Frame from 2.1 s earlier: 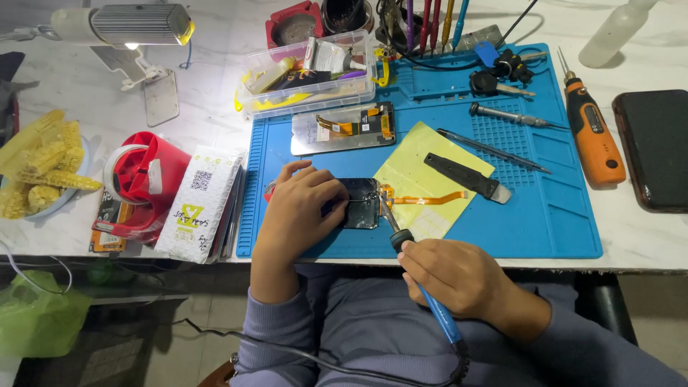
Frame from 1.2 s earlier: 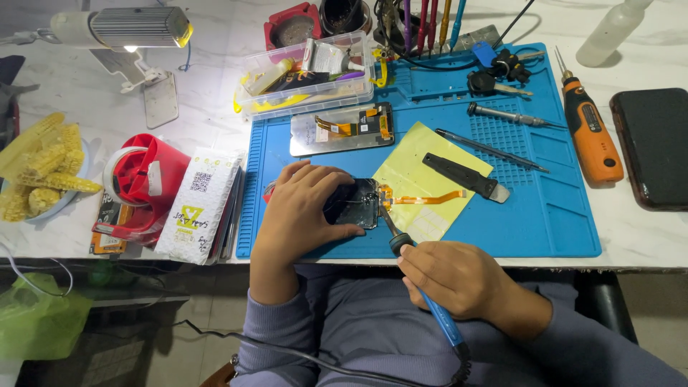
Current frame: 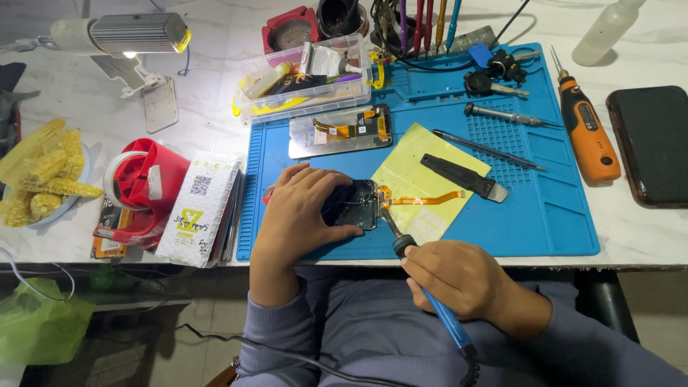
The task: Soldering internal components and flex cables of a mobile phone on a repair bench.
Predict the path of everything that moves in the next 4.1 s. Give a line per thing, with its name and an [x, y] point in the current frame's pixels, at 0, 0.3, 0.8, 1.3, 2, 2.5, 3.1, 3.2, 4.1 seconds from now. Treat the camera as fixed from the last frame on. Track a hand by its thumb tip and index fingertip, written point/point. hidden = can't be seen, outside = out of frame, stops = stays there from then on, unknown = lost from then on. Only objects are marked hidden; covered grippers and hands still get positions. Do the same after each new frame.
blue-handled soldering iron: [428, 295] [430, 302] [432, 303] [433, 304] [432, 308] [433, 311] [425, 311] [426, 311] [438, 299]
left hand: [366, 234]/[349, 186] [365, 233]/[348, 186] [364, 230]/[348, 184] [363, 231]/[348, 182] [358, 218]/[346, 184] [360, 213]/[340, 173] [359, 211]/[341, 179] [355, 212]/[342, 191] [340, 209]/[343, 212]
right hand: [410, 276]/[405, 263] [407, 284]/[404, 272] [410, 282]/[406, 272] [412, 283]/[406, 275] [414, 302]/[404, 281] [409, 299]/[403, 282] [403, 298]/[403, 289] [404, 297]/[405, 287] [417, 285]/[427, 276]

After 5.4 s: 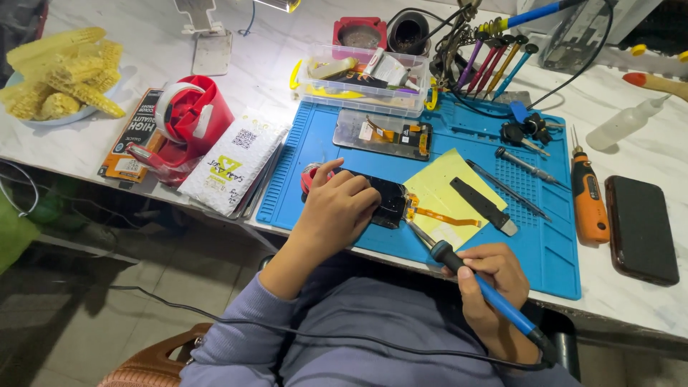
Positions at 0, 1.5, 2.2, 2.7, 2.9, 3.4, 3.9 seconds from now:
blue-handled soldering iron: [483, 288] [458, 297] [449, 283] [443, 282] stops
right hand: [462, 266]/[466, 270] [443, 285]/[450, 282] [430, 269]/[442, 264] [425, 267]/[436, 262] stops

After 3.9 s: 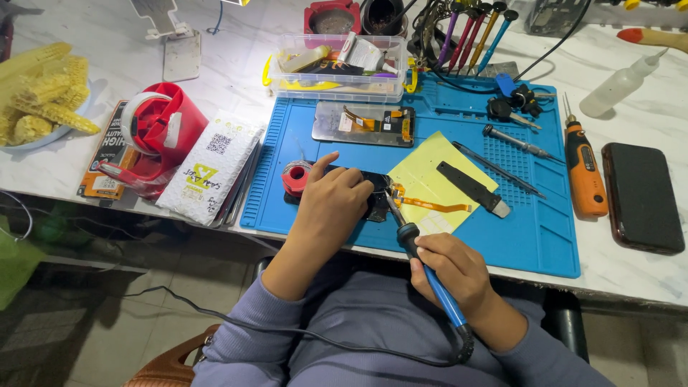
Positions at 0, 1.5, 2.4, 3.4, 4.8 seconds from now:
blue-handled soldering iron: [430, 274] [431, 277] [436, 280] [443, 286] [443, 291]
right hand: [412, 259]/[420, 254] [413, 261]/[422, 259] [413, 260]/[420, 257] [425, 273]/[433, 266] [426, 278]/[431, 273]

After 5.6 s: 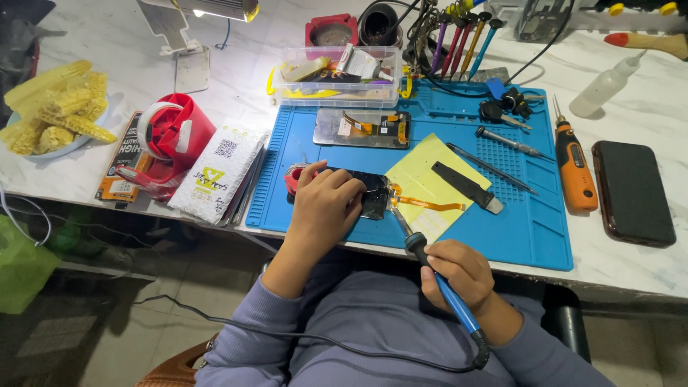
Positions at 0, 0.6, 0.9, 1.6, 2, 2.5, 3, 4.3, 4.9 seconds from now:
blue-handled soldering iron: [441, 281] [435, 287] [439, 287] [440, 277] [440, 278] [447, 276] [423, 255] [429, 100] [393, 121]
left hand: [358, 191]/[360, 194] [358, 197]/[363, 190] [359, 197]/[363, 189] [382, 216]/[384, 184] [381, 211]/[385, 189] [388, 217]/[386, 191] [361, 195]/[367, 189] [357, 193]/[356, 183] [364, 189]/[359, 184]
right hand: [424, 269]/[432, 264] [415, 271]/[421, 269] [419, 276]/[425, 270] [423, 258]/[428, 258] [422, 258]/[426, 257] [431, 258]/[436, 256] [407, 231]/[412, 236] [394, 78]/[418, 114] [370, 103]/[389, 130]

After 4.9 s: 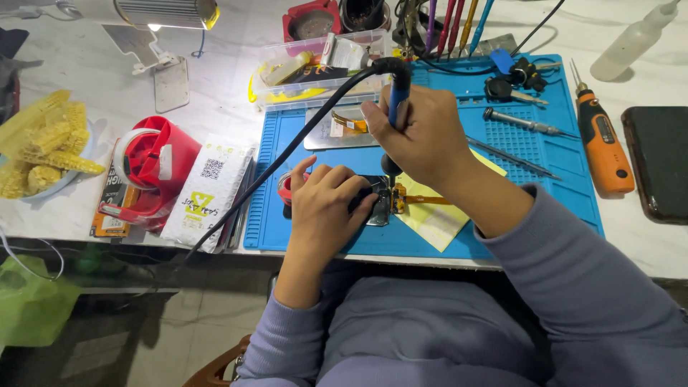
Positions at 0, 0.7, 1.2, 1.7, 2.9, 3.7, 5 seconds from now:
left hand: [371, 193]/[364, 188] [372, 191]/[366, 188] [367, 192]/[366, 187] [362, 188]/[369, 187] [362, 186]/[370, 187] [362, 187]/[371, 187] [354, 194]/[361, 193]

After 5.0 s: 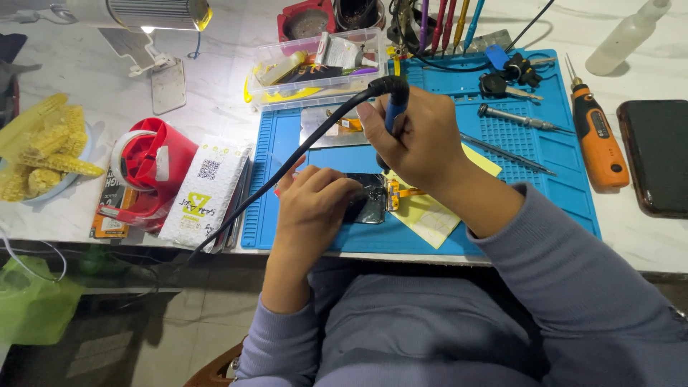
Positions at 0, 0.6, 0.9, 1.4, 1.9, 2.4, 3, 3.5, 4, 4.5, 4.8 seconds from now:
blue-handled soldering iron: [391, 129] [401, 136] [400, 136] [401, 136] [404, 126] [416, 118] [412, 159] [392, 150] [391, 145] [387, 144] [386, 143]
red solder wire spool: [285, 187] [293, 183] [291, 181] [267, 160] stops
left hand: [350, 191]/[357, 189] [304, 187]/[307, 180] [302, 190]/[300, 172] [280, 181]/[289, 155] [333, 228]/[326, 172] [341, 213]/[329, 198] [325, 174]/[321, 180] [358, 228]/[344, 178] [356, 224]/[347, 186] [352, 223]/[345, 193] [353, 221]/[346, 194]
right hand: [363, 105]/[385, 135] [369, 111]/[394, 138] [368, 111]/[395, 139] [367, 113]/[395, 144] [374, 106]/[392, 134] [389, 90]/[404, 126] [371, 122]/[398, 148] [361, 130]/[382, 152] [363, 123]/[381, 144] [355, 127]/[378, 147] [353, 130]/[377, 152]

